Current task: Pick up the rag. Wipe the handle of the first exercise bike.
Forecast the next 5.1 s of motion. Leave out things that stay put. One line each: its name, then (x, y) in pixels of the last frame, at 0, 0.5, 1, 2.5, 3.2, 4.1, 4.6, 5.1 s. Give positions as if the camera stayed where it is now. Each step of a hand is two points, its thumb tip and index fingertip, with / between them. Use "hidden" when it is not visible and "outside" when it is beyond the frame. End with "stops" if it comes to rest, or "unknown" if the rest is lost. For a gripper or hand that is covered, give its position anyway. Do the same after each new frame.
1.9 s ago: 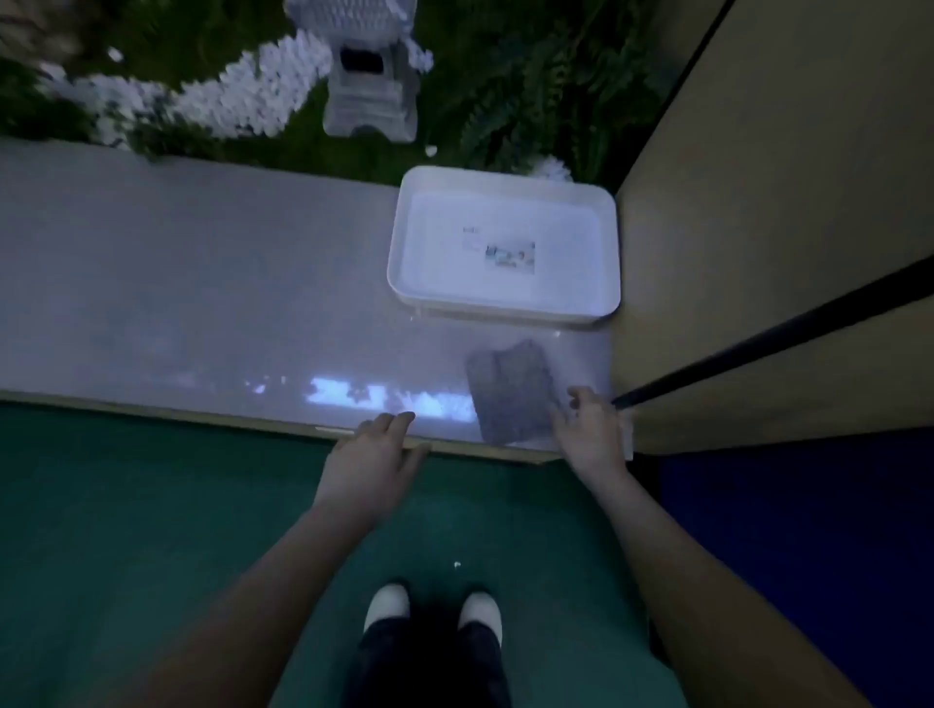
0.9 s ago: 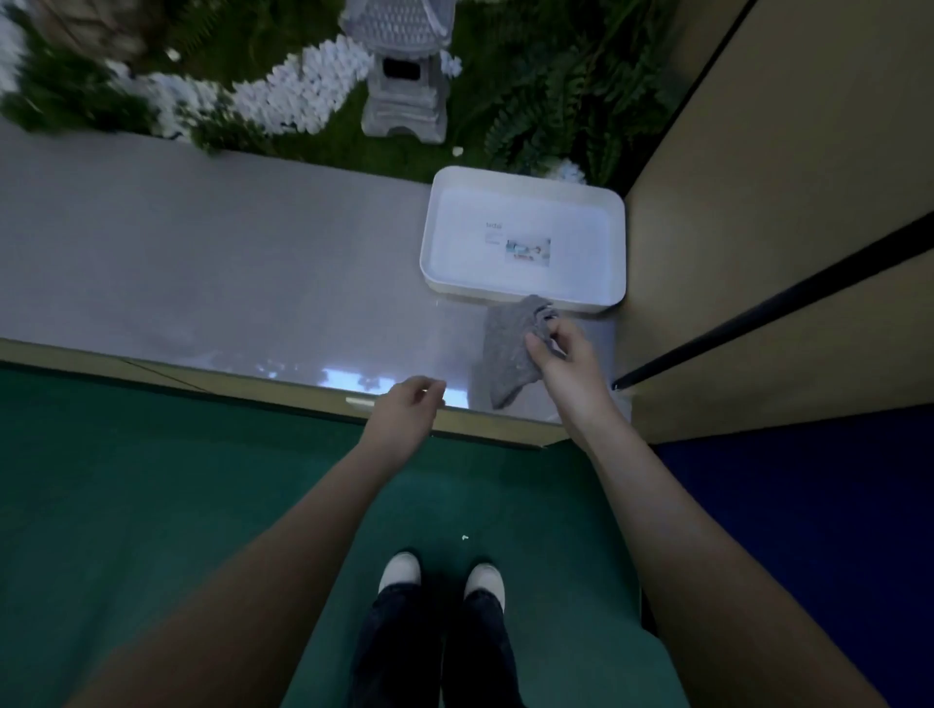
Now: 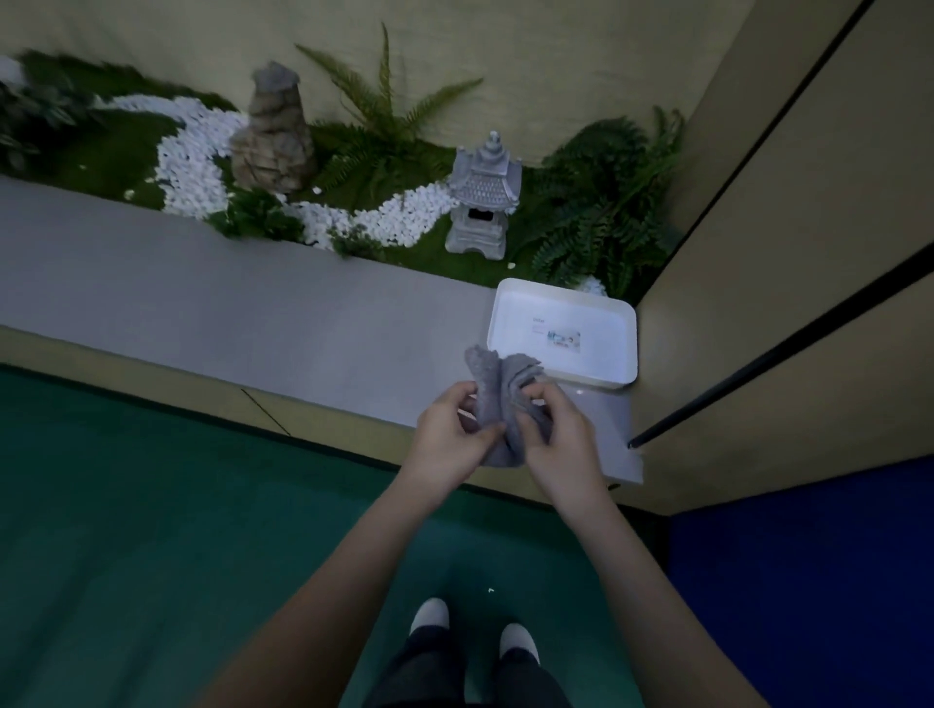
gray cleaning rag: (505, 404) (543, 457) (529, 594) hidden hidden hidden hidden hidden
left hand: (502, 423)/(497, 399) (522, 490)/(522, 450) (471, 567)/(477, 572) unknown
right hand: (522, 413)/(517, 399) (537, 451)/(545, 451) (510, 575)/(492, 563) unknown

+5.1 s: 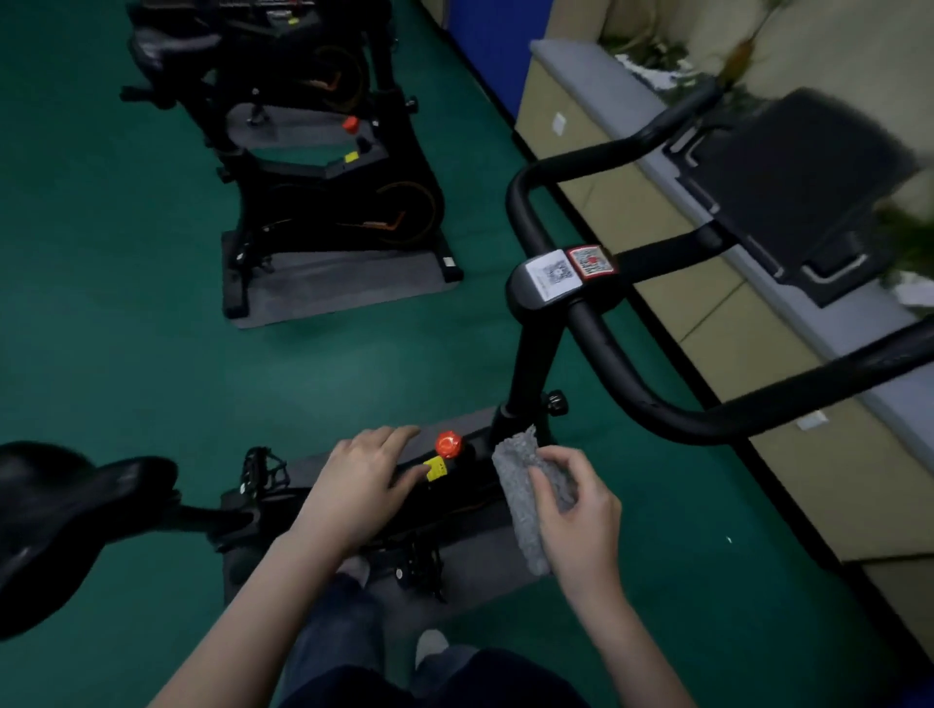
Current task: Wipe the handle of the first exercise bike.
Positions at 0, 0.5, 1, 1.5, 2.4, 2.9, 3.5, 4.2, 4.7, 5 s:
gray cleaning rag: (530, 493) (527, 403) (591, 302) (591, 337) (607, 340) (607, 349) (564, 341) (530, 362) (536, 364) (552, 393)
left hand: (429, 460)/(418, 420) (470, 352)/(488, 321) (546, 298)/(568, 268) (557, 295)/(578, 267) (567, 300)/(595, 274) (566, 303)/(595, 274) (555, 285)/(591, 272) (553, 288)/(592, 274) (557, 287)/(592, 276) (578, 307)/(609, 292)
right hand: (532, 471)/(532, 456) (549, 395)/(559, 369) (587, 296)/(606, 285) (615, 323)/(630, 314) (606, 300)/(609, 300) (601, 354)/(634, 338) (555, 347)/(582, 324) (544, 347)/(565, 350) (555, 354)/(565, 356) (574, 383)/(585, 393)

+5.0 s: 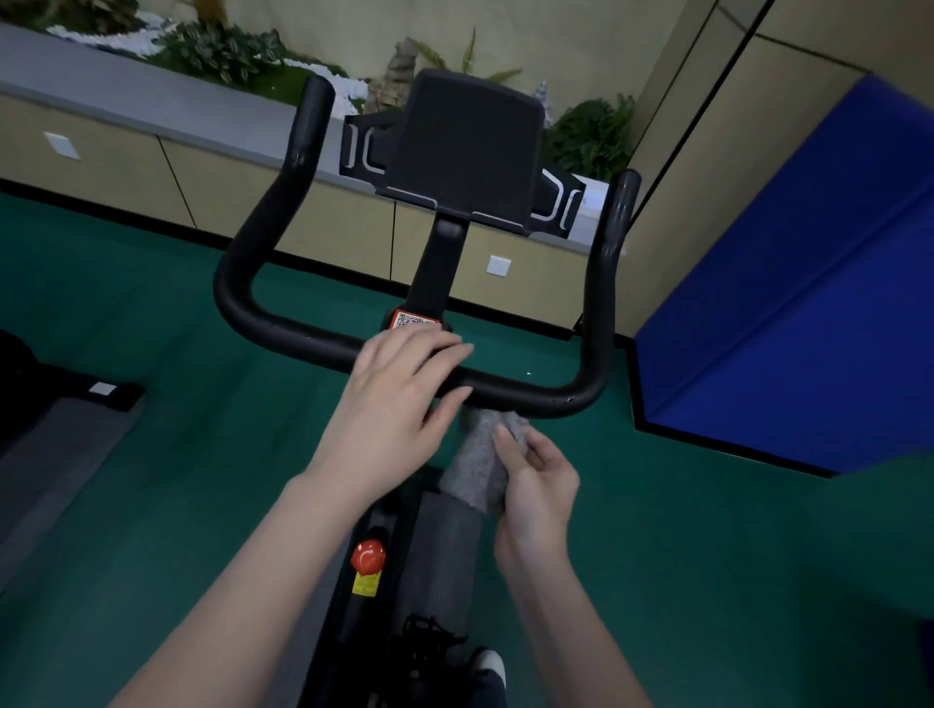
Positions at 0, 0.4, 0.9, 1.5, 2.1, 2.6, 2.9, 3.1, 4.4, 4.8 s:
gray cleaning rag: (482, 457) (550, 461) (571, 454) (584, 396) (547, 361) (556, 372) (564, 376) (582, 382) (591, 416) (576, 427)
left hand: (464, 386)/(463, 348) (497, 397)/(484, 371) (495, 397)/(484, 370) (494, 396)/(483, 370) (492, 396)/(482, 370) (492, 396)/(480, 371) (493, 393)/(483, 369) (495, 394)/(484, 369) (494, 393)/(484, 368) (504, 391)/(483, 367)
right hand: (493, 434)/(500, 429) (563, 432)/(569, 423) (577, 428)/(589, 415) (565, 395)/(571, 374) (526, 359)/(521, 355) (521, 371)/(518, 376) (542, 375)/(535, 370) (571, 380)/(572, 359) (601, 415)/(607, 398) (587, 419)/(577, 398)

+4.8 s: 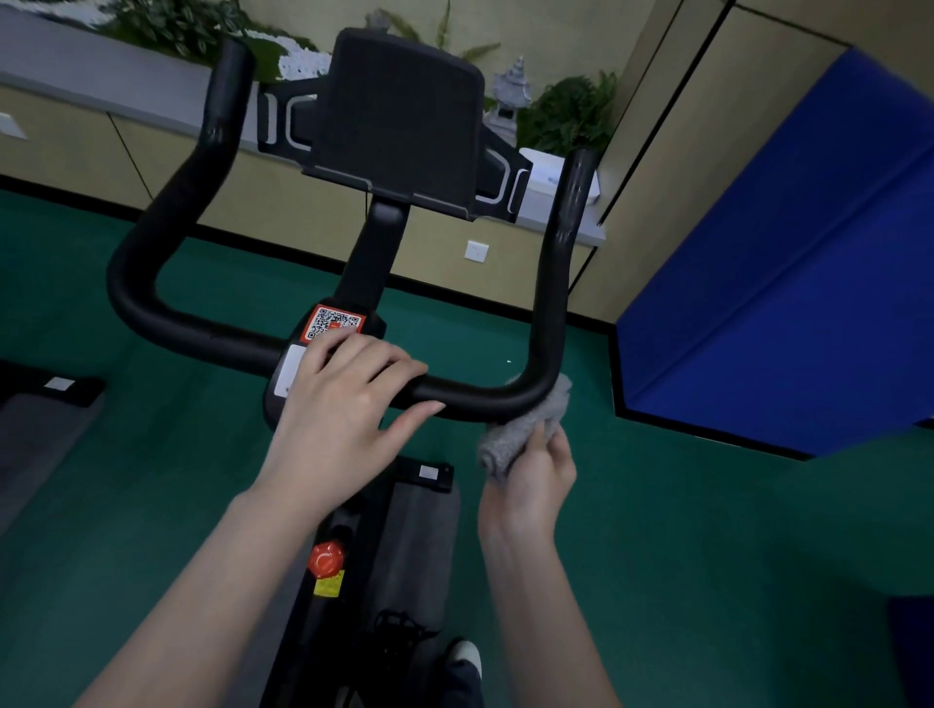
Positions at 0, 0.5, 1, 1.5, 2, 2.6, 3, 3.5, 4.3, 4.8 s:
gray cleaning rag: (524, 429) (560, 402) (553, 327) (521, 355) (510, 357) (541, 315) (572, 337) (574, 345) (579, 322) (564, 336)
left hand: (435, 395)/(416, 367) (483, 388)/(459, 365) (528, 401)/(499, 387) (527, 400)/(502, 381) (524, 399)/(502, 380) (520, 401)/(497, 392) (519, 397)/(496, 390) (530, 393)/(500, 387) (578, 353)/(540, 327) (574, 354)/(539, 328)
right hand: (535, 420)/(526, 397) (566, 395)/(577, 374) (542, 331)/(534, 309) (507, 366)/(490, 365) (510, 353)/(491, 361) (546, 315)/(530, 295) (580, 340)/(582, 313) (578, 333)/(582, 318) (583, 318)/(582, 316) (561, 322)/(559, 325)

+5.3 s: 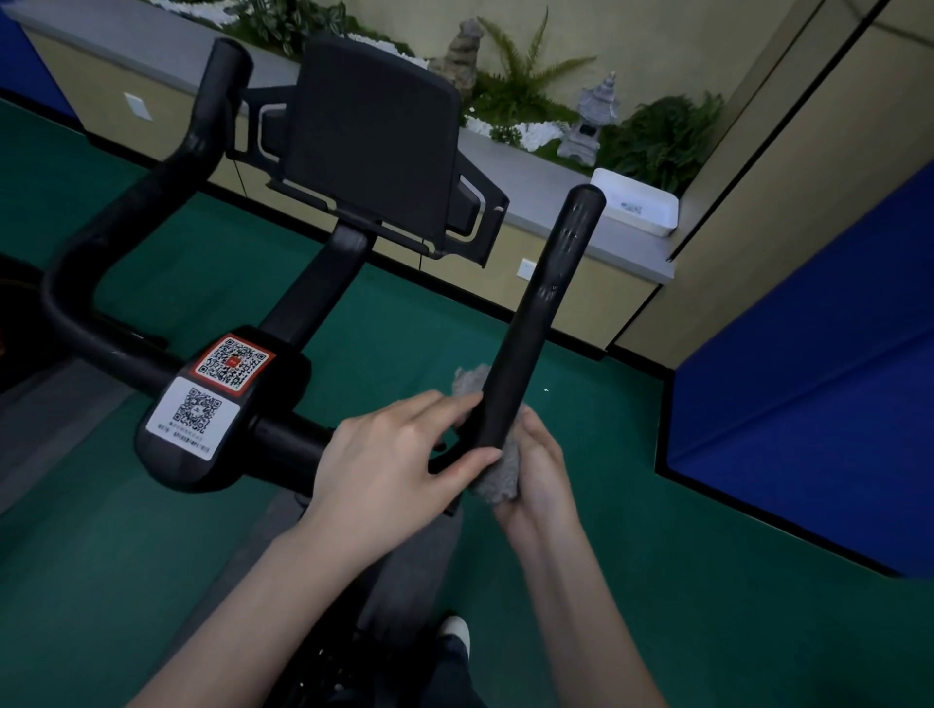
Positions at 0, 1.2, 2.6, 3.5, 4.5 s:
gray cleaning rag: (493, 442) (476, 376) (565, 309) (565, 345) (559, 352)
left hand: (501, 445)/(485, 399) (502, 446)/(472, 412) (536, 374)/(516, 321) stops
right hand: (495, 409)/(484, 396) (457, 382)/(443, 386) (568, 312)/(579, 294) (565, 339)/(578, 326) (576, 334)/(565, 322)

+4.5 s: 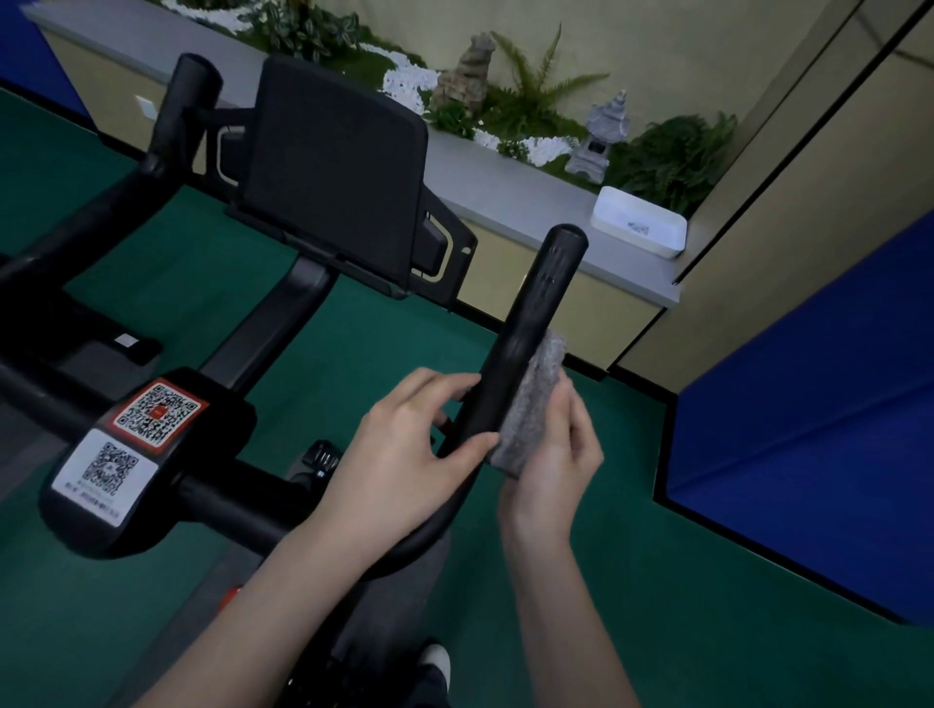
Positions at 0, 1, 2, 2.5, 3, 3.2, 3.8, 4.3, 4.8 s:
gray cleaning rag: (533, 403) (543, 378) (500, 305) (490, 307) (492, 290) (525, 245) (560, 215) (585, 263) (560, 329)
left hand: (498, 437)/(487, 377) (499, 436)/(490, 374) (504, 429)/(483, 369) (503, 428)/(483, 370) (501, 430)/(485, 371) (500, 431)/(484, 371) (517, 393)/(494, 349) stops
right hand: (551, 386)/(542, 369) (541, 365)/(542, 354) (501, 318)/(491, 304) (491, 316)/(483, 308) (504, 286)/(496, 282) (542, 252)/(535, 239) (553, 182)/(542, 178) (600, 253)/(592, 238) (570, 301)/(566, 284)

